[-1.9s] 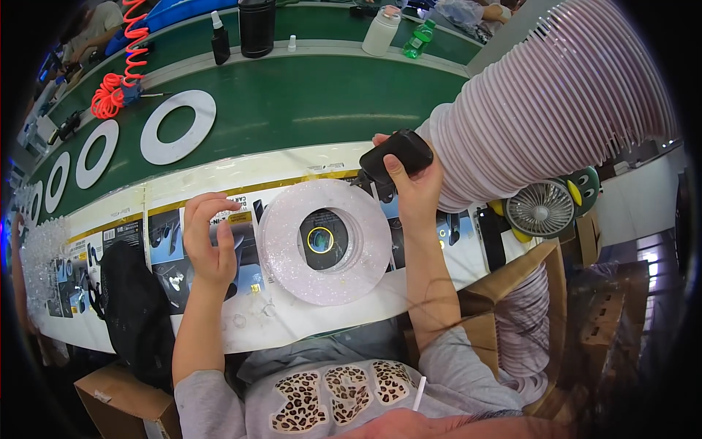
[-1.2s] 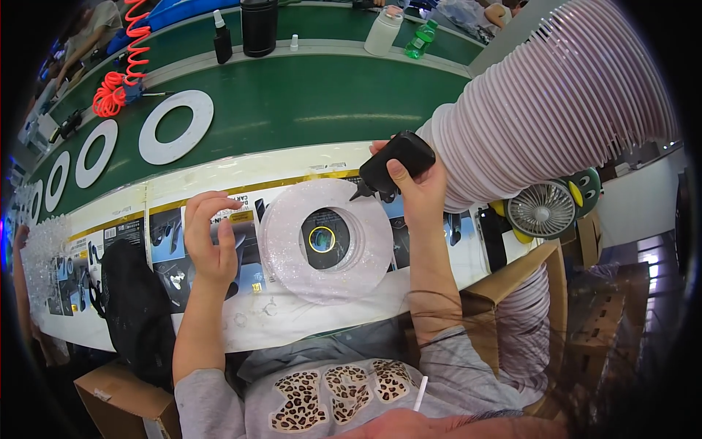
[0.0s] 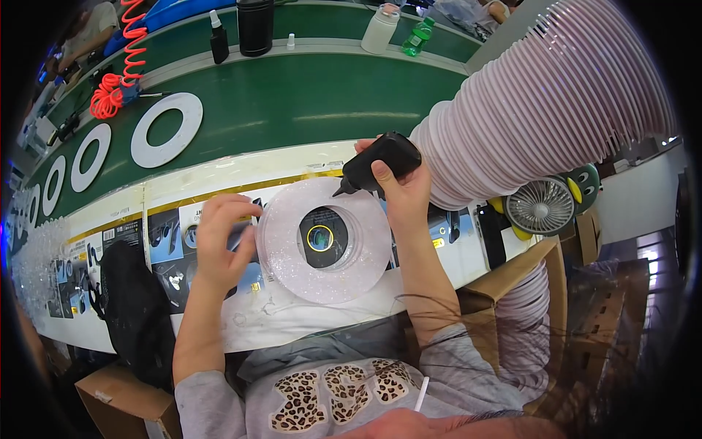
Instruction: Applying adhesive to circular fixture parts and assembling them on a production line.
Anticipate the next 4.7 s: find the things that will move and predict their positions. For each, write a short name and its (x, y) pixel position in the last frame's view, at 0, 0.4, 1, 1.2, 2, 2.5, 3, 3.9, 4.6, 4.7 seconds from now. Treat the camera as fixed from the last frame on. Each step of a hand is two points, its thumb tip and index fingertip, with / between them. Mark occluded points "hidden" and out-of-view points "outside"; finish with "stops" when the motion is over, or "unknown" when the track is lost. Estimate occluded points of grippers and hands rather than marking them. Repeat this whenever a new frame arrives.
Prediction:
black glue bottle: (381, 162) (377, 164) (389, 153) (404, 150) (394, 151) (388, 155) (391, 159) (377, 166) (401, 157) (399, 158)
flat white plastic ring: (326, 239) (326, 239) (330, 240) (321, 217) (238, 100) stops
left hand: (250, 232)/(252, 213) (309, 303)/(318, 254) (304, 300)/(317, 269) (293, 267)/(300, 234) (257, 144)/(255, 110) (236, 203)/(234, 176) unknown
right hand: (372, 162)/(380, 140) (367, 163)/(377, 143) (401, 137)/(395, 130) (425, 138)/(417, 127) (391, 145)/(394, 136) (380, 149)/(387, 137) (384, 154)/(391, 137) (366, 165)/(375, 147) (395, 152)/(403, 141) (393, 153)/(401, 141)

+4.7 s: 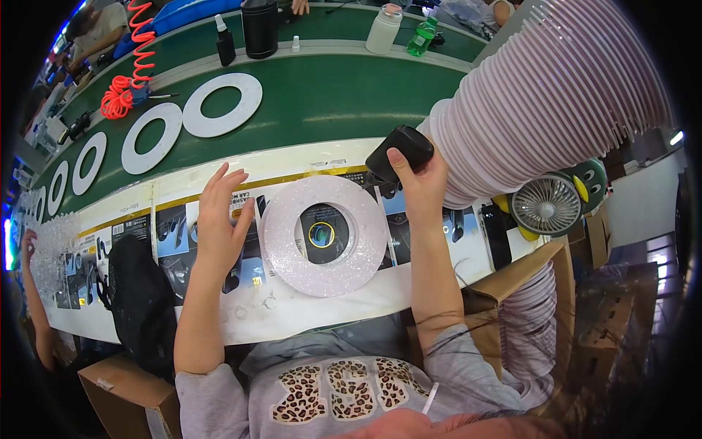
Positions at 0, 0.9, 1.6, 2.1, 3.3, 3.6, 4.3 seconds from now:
black glue bottle: (398, 155) (389, 162) (382, 163) (412, 195) (430, 212) (430, 211) (440, 228)
right hand: (391, 150)/(401, 138) (378, 160)/(387, 142) (369, 160)/(378, 143) (405, 190)/(418, 173) (424, 211)/(438, 191) (423, 210)/(438, 192) (435, 229)/(450, 206)

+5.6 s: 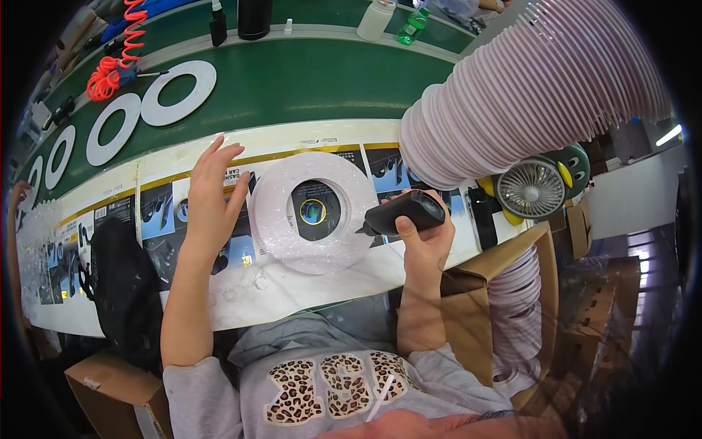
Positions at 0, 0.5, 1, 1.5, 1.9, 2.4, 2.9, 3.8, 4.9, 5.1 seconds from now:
black glue bottle: (403, 213) (400, 211) (416, 196) (323, 147) (322, 139) (321, 139) (341, 134) (330, 118) (311, 117) (311, 116)
left hand: (240, 176)/(240, 150) (243, 177)/(241, 149) (256, 176)/(250, 151) (247, 177)/(240, 153) (254, 176)/(247, 153) unknown
right hand: (395, 217)/(406, 197) (391, 214)/(405, 194) (420, 195)/(433, 172) (311, 144)/(331, 122) (308, 136)/(327, 117) (307, 136)/(325, 119) (330, 129)/(345, 115) (319, 111)/(337, 99) (295, 110)/(314, 95) (295, 112)/(314, 97)

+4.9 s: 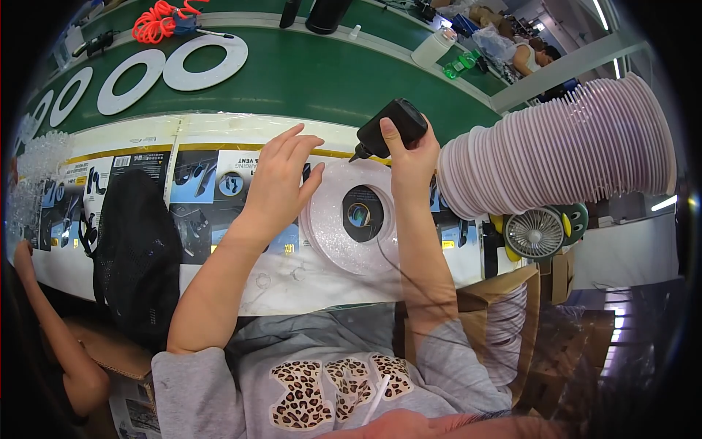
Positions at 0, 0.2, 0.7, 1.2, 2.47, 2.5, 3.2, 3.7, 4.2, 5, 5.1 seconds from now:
black glue bottle: (391, 130) (390, 129) (392, 129) (424, 147) (441, 204) (445, 206) (460, 229) (461, 222) (454, 233) (387, 263) (384, 260)
flat white plastic ring: (361, 214) (361, 214) (361, 214) (360, 215) (314, 77) stops
right hand: (382, 120)/(395, 111) (380, 121)/(393, 112) (387, 118)/(398, 111) (452, 141)/(440, 135) (463, 199)/(445, 195) (466, 201)/(448, 198) (471, 218)/(456, 212) (467, 216)/(449, 204) (471, 219)/(450, 210) (406, 280)/(406, 250) (402, 277)/(403, 250)

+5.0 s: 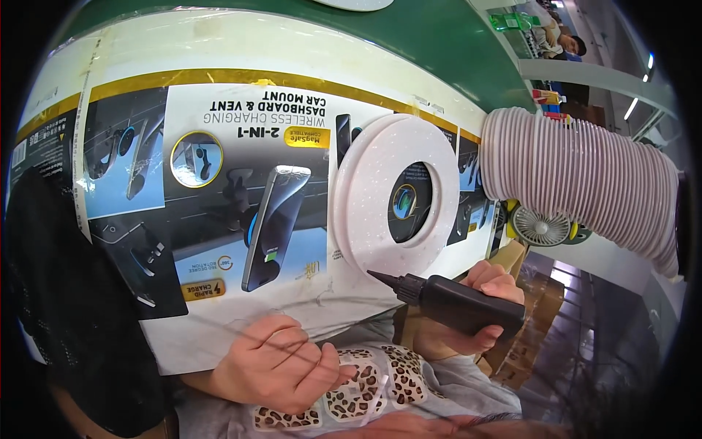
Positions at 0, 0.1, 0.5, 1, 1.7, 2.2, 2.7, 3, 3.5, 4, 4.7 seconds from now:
black glue bottle: (461, 304) (460, 302) (460, 300) (461, 299) (479, 276) (474, 274) (493, 292) (486, 287) (485, 286) (480, 310) (468, 309)
left hand: (342, 361)/(319, 354) (340, 361)/(319, 353) (339, 366)/(323, 356) (343, 368)/(324, 350) (338, 364)/(327, 348) (340, 363)/(323, 349) (341, 365)/(329, 347) (340, 360)/(327, 346) (344, 365)/(329, 346) stops
right hand: (493, 343)/(483, 288) (492, 342)/(481, 288) (496, 335)/(484, 280) (489, 335)/(480, 282) (524, 299)/(507, 251) (509, 296)/(497, 247) (526, 317)/(515, 276) (517, 307)/(510, 269) (516, 304)/(507, 269) (516, 334)/(506, 291) (498, 337)/(488, 293)

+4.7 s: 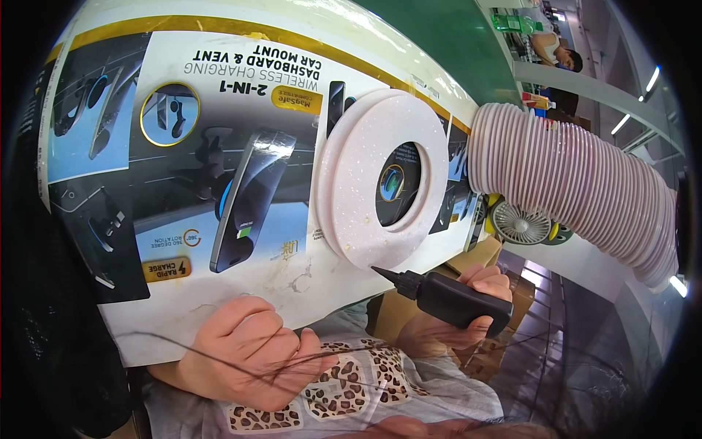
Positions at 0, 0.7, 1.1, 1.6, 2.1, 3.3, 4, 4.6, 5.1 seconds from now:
black glue bottle: (456, 301) (493, 277) (487, 272) (482, 266) (487, 266) (479, 238) (463, 201) (464, 217) (470, 250)
left hand: (318, 356)/(311, 336) (312, 354)/(301, 339) (309, 352)/(302, 336) (310, 353)/(307, 336) (312, 354)/(307, 335) (326, 325)/(309, 320) (315, 277)/(293, 290) (378, 259)/(355, 281) (358, 123)/(336, 128)
right hand: (489, 331)/(476, 284) (527, 295)/(515, 264) (517, 287)/(507, 254) (512, 276)/(504, 247) (519, 277)/(509, 247) (514, 246)/(498, 222) (470, 206)/(464, 190) (474, 216)/(468, 201) (492, 247)/(483, 228)

